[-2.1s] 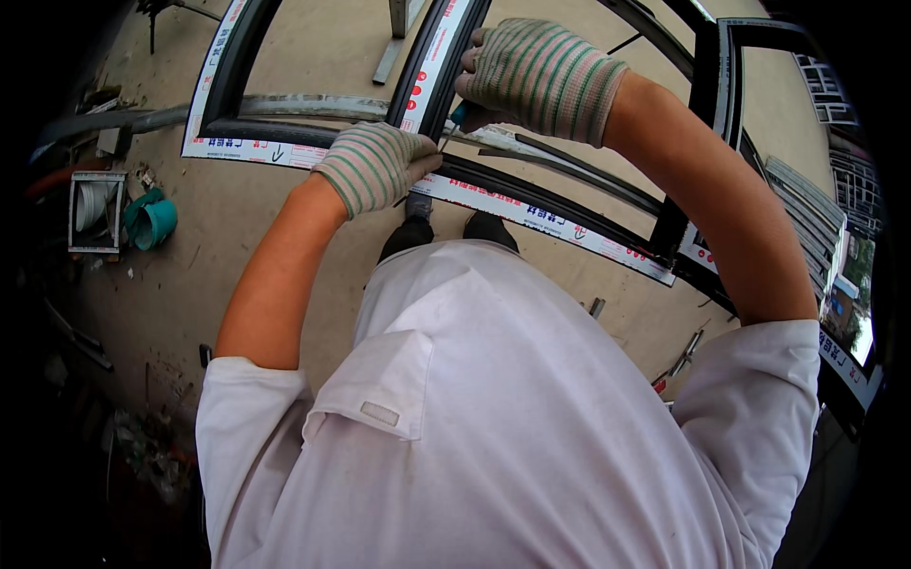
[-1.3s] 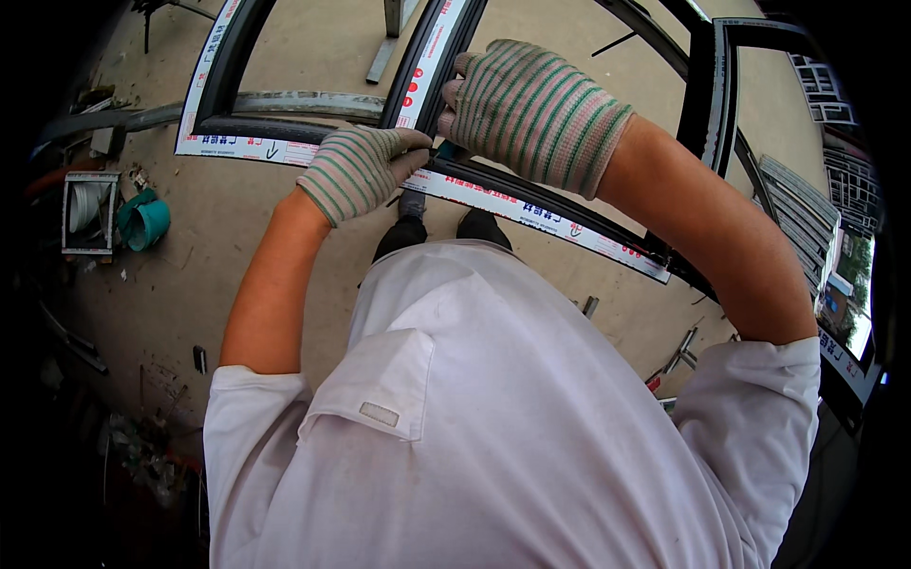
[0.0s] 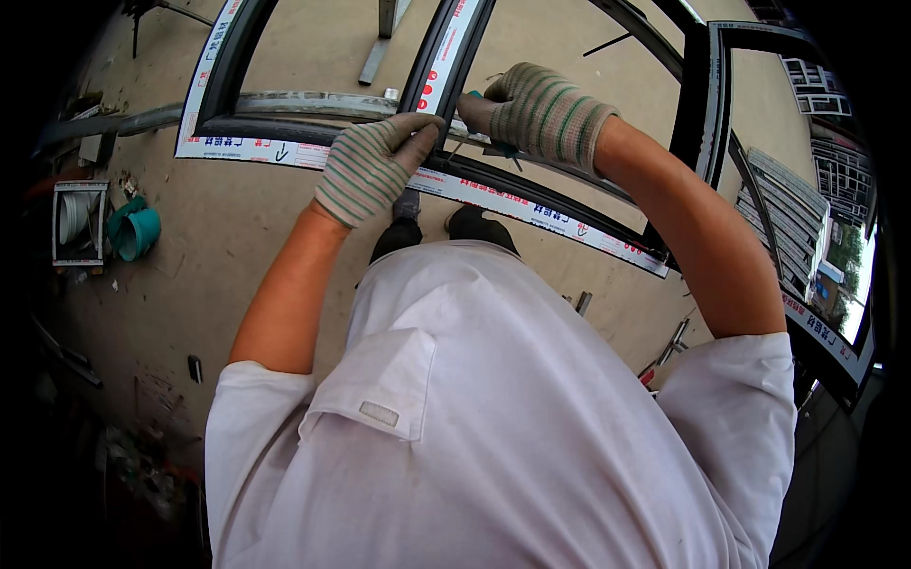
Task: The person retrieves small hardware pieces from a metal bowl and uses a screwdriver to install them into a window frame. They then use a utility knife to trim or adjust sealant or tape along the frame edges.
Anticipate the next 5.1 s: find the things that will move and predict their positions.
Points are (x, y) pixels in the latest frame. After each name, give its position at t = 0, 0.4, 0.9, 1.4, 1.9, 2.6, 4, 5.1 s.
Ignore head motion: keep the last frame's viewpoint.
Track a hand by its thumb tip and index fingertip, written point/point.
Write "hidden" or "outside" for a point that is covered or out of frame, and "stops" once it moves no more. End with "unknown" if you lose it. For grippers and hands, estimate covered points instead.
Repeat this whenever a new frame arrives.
teal T-handle hex screwdriver: (484, 125) (482, 124) (463, 101) (480, 137) (457, 127) (472, 94) (500, 55) (600, 138)
small silver metal fitting: hidden hidden hidden hidden hidden hidden (391, 164) (447, 171)
left hand: (435, 134)/(434, 121) (439, 141)/(437, 129) (445, 159)/(433, 153) (441, 158)/(427, 155) (449, 163)/(438, 155) (393, 119)/(407, 139) (386, 153)/(415, 139) (460, 176)/(458, 114)
right hand: (454, 110)/(493, 133) (458, 104)/(484, 128) (453, 104)/(475, 136) (503, 134)/(460, 104) (478, 135)/(496, 114) (461, 96)/(492, 131) (482, 56)/(498, 76) (598, 127)/(580, 141)

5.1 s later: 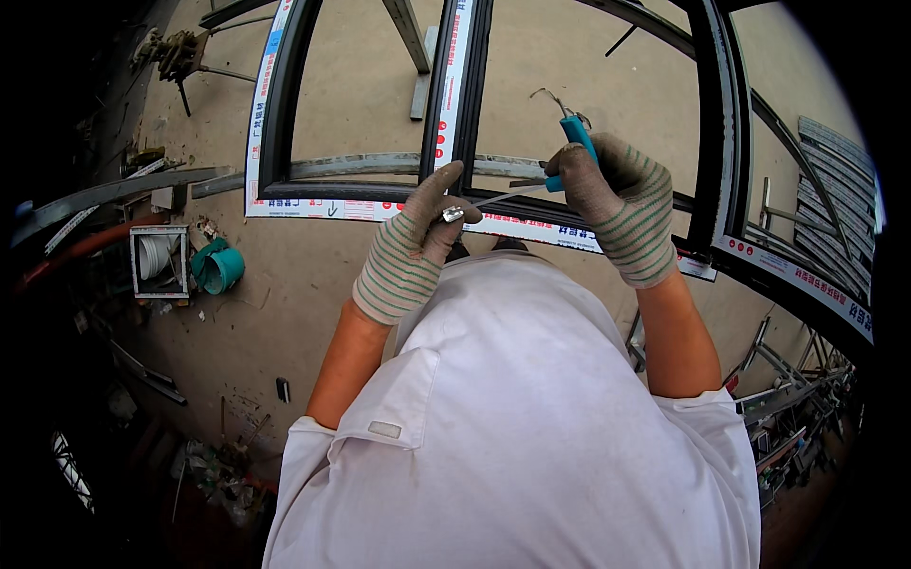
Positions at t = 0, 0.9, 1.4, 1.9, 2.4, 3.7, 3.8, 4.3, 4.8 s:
teal T-handle hex screwdriver: (569, 159) (568, 179) (570, 184) (565, 177) (533, 152) (477, 148) (477, 146) (476, 145) (488, 144)
small silver metal fitting: (453, 215) (454, 214) (457, 210) (463, 182) (470, 141) (463, 133) stops
left hand: (464, 217)/(455, 164) (440, 223)/(455, 168) (450, 216)/(457, 170) (453, 192)/(459, 166) (466, 148)/(462, 129) (471, 145)/(427, 115) (470, 145)/(426, 113) (473, 148)/(428, 107) (473, 139)/(432, 110)
right hand: (559, 151)/(556, 166) (557, 192)/(559, 182) (568, 185)/(559, 177) (561, 184)/(562, 170) (547, 161)/(548, 144) (498, 130)/(487, 120) (499, 130)/(488, 120) (492, 128)/(486, 118) (518, 131)/(497, 116)

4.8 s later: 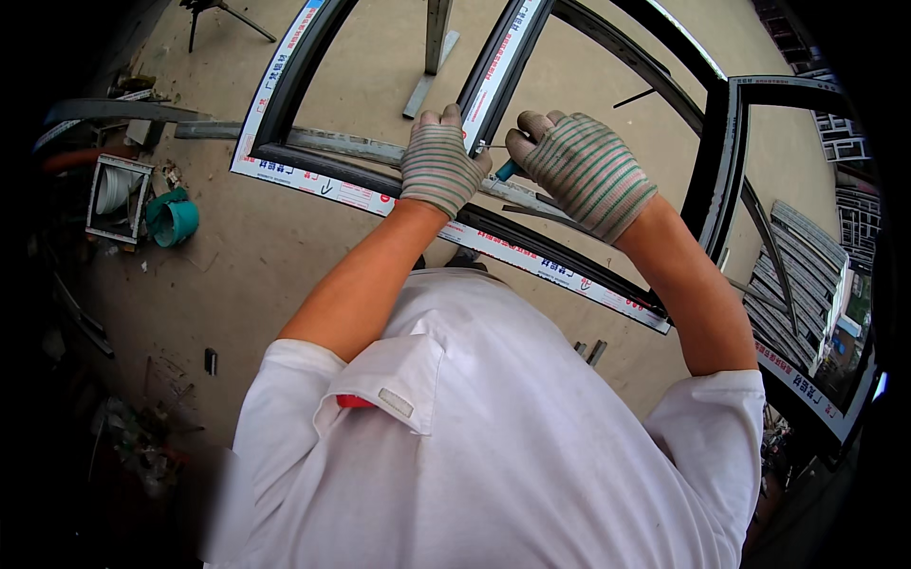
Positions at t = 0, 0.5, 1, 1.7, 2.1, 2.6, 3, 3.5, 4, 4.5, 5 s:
teal T-handle hex screwdriver: (508, 166) (522, 125) (523, 143) (508, 152) (495, 129) (520, 123) (501, 124) (481, 152) (508, 109) (519, 140) (492, 143)
left hand: (482, 154)/(451, 115) (480, 155)/(471, 108) (482, 151)/(486, 136) (478, 156)/(484, 143) (480, 152)/(485, 140) (479, 153)/(478, 132) (469, 151)/(469, 120) (470, 154)/(462, 121) (472, 155)/(477, 139) stops
right hand: (539, 162)/(525, 143) (512, 138)/(510, 96) (500, 151)/(534, 153) (514, 112)/(509, 128) (511, 129)/(528, 128) (506, 126)/(522, 103) (500, 137)/(523, 135) (494, 118)/(486, 120) (508, 129)/(514, 121) (500, 134)/(530, 149) (508, 116)/(509, 125)

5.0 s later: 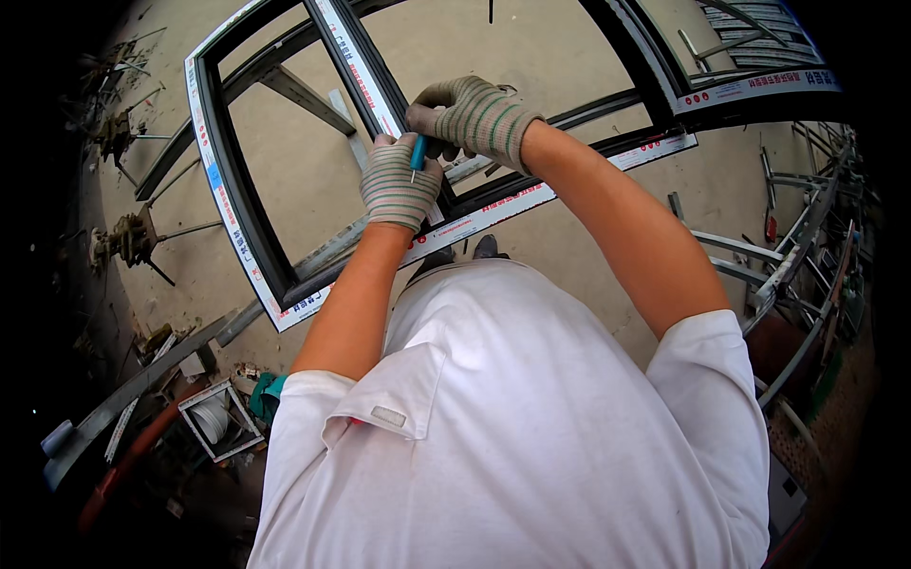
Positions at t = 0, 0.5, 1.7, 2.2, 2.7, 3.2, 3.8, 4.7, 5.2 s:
teal T-handle hex screwdriver: (419, 148) (407, 110) (441, 158) (462, 146) (406, 129) (444, 165) (442, 167) (430, 141) (434, 120)
left hand: (429, 162)/(420, 148) (427, 155)/(410, 143) (433, 160)/(422, 149) (431, 162)/(424, 151) (445, 166)/(426, 143) (443, 167)/(423, 148) (439, 164)/(424, 148) (431, 160)/(396, 125) (437, 165)/(371, 128)
right hand: (405, 121)/(417, 124) (410, 127)/(412, 105) (406, 116)/(426, 121) (428, 106)/(446, 112) (389, 132)/(411, 127) (396, 128)/(417, 126) (407, 136)/(404, 120) (430, 152)/(416, 138) (425, 129)/(420, 122)

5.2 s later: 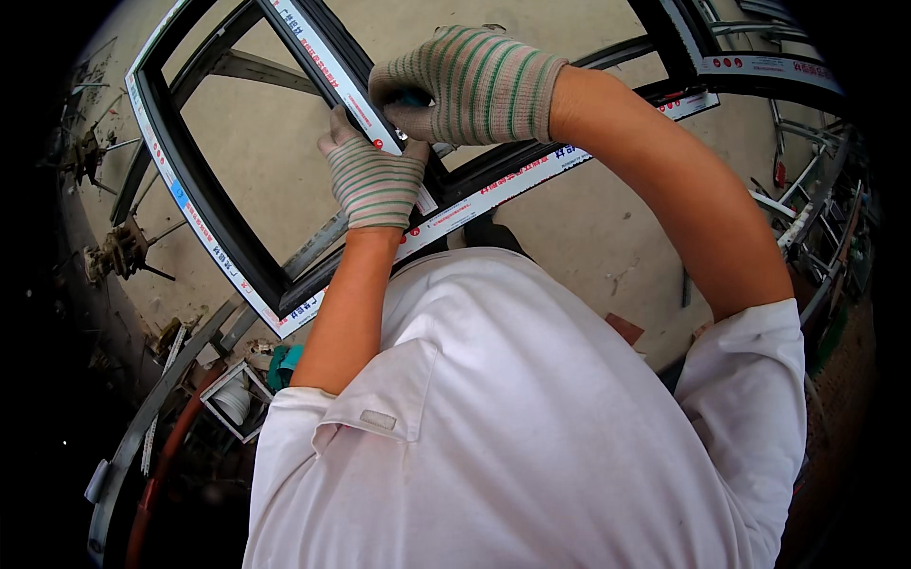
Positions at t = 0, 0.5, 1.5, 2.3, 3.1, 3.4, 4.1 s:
teal T-handle hex screwdriver: (410, 100) (420, 100) (464, 93) (472, 89) (422, 98) (400, 90) hidden
left hand: (423, 139)/(338, 107) (415, 136)/(336, 122) (417, 140)/(339, 127) (415, 140)/(335, 129) (409, 133)/(348, 107) (410, 132)/(389, 116) (407, 128)/(393, 116)
right hand: (399, 115)/(393, 102) (416, 120)/(405, 97) (457, 106)/(458, 99) (460, 100)/(461, 99) (428, 114)/(441, 102) (422, 108)/(429, 97) (374, 98)/(424, 98)

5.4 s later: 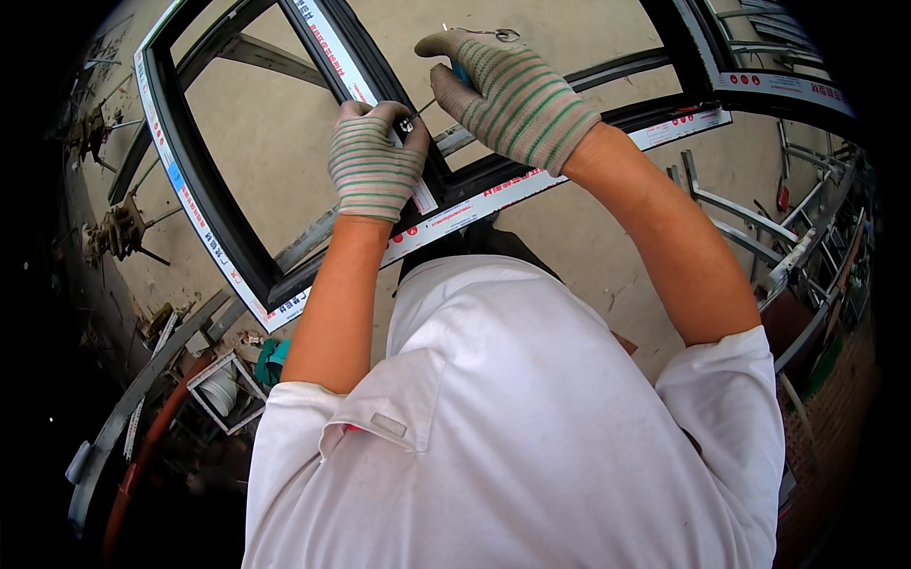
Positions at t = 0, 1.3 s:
teal T-handle hex screwdriver: (460, 73) (413, 103)
right hand: (433, 75)/(441, 53) (429, 101)/(421, 60)

